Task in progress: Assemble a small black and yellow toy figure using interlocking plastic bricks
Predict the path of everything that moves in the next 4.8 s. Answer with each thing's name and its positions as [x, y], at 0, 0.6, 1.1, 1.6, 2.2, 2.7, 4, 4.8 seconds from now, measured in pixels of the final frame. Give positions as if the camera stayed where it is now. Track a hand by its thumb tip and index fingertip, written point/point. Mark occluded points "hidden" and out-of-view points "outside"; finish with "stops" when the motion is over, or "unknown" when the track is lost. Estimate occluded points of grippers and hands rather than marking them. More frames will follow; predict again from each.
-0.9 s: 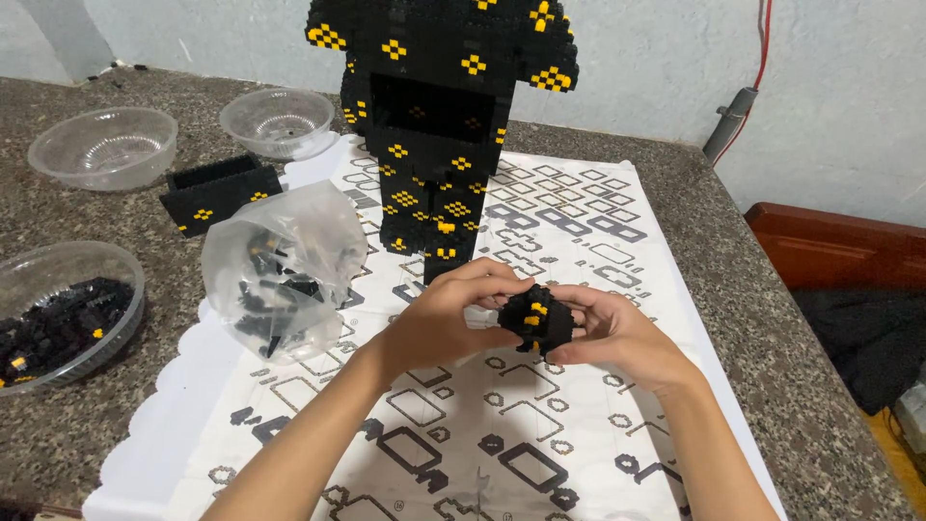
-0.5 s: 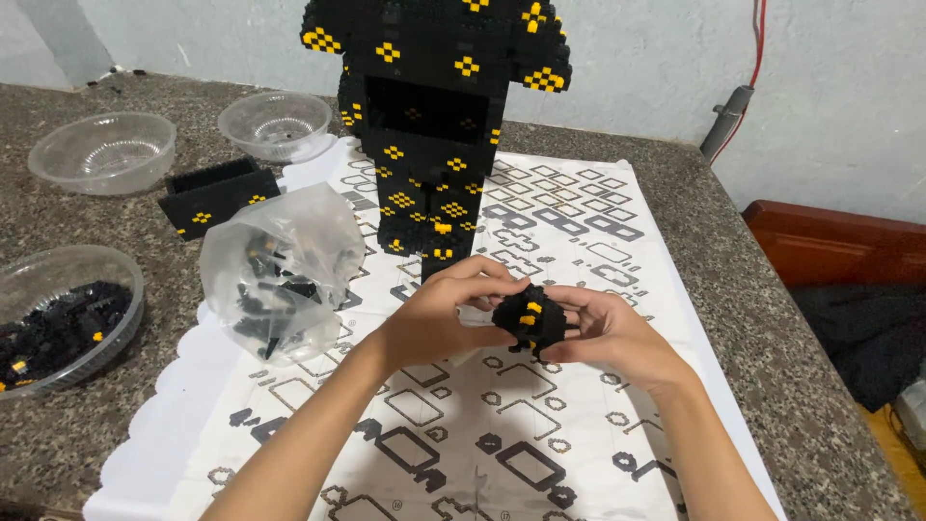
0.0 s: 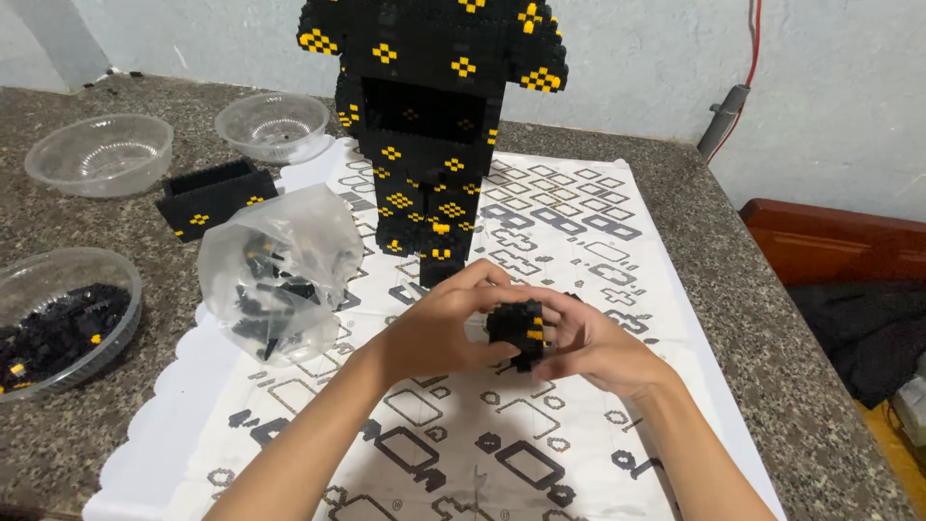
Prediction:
small black and yellow brick assembly: [517, 334] [525, 353] [526, 357] [526, 357] [527, 368] [529, 363] [544, 354] [531, 349]
translucent white brick separator tool: hidden hidden [467, 353] [467, 353] [562, 348] [544, 349] [565, 348] [545, 316]
left hand: [516, 353]/[527, 302] [520, 374]/[549, 321] [449, 316]/[452, 317] [448, 335]/[459, 329] [535, 349]/[544, 346] [519, 349]/[532, 340] [535, 349]/[551, 335] [518, 313]/[535, 308]
right hand: [529, 382]/[506, 295] [534, 384]/[516, 313] [540, 388]/[523, 316] [536, 401]/[520, 318] [537, 394]/[524, 312] [535, 394]/[522, 312] [512, 395]/[521, 340] [536, 389]/[530, 311]

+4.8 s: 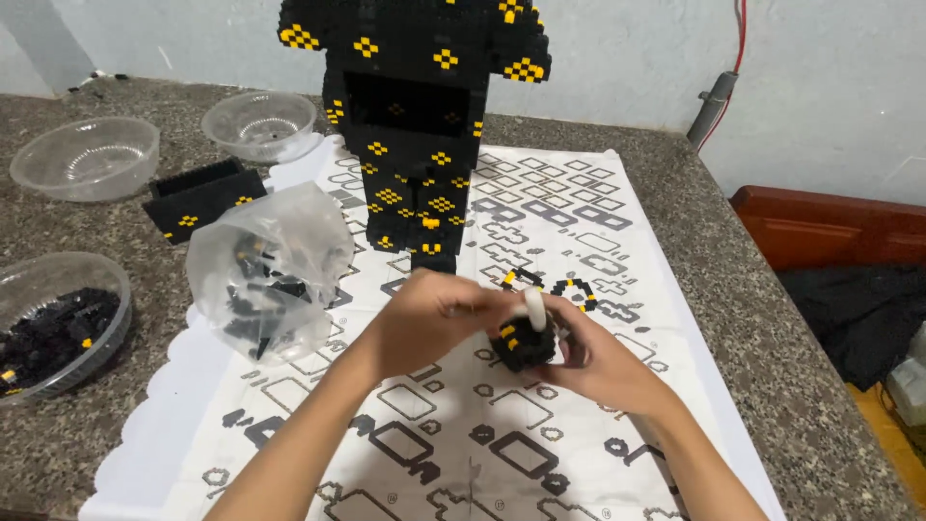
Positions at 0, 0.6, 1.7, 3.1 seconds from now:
small black and yellow brick assembly: [522, 340] [524, 337] [524, 339] [552, 318]
translucent white brick separator tool: [534, 307] [527, 326] [532, 337] hidden
left hand: [506, 304]/[524, 299] [499, 330]/[513, 313] [508, 337]/[523, 325] [527, 328]/[528, 292]
right hand: [527, 380]/[521, 303] [522, 367]/[526, 316] [511, 379]/[511, 313] [520, 348]/[552, 328]

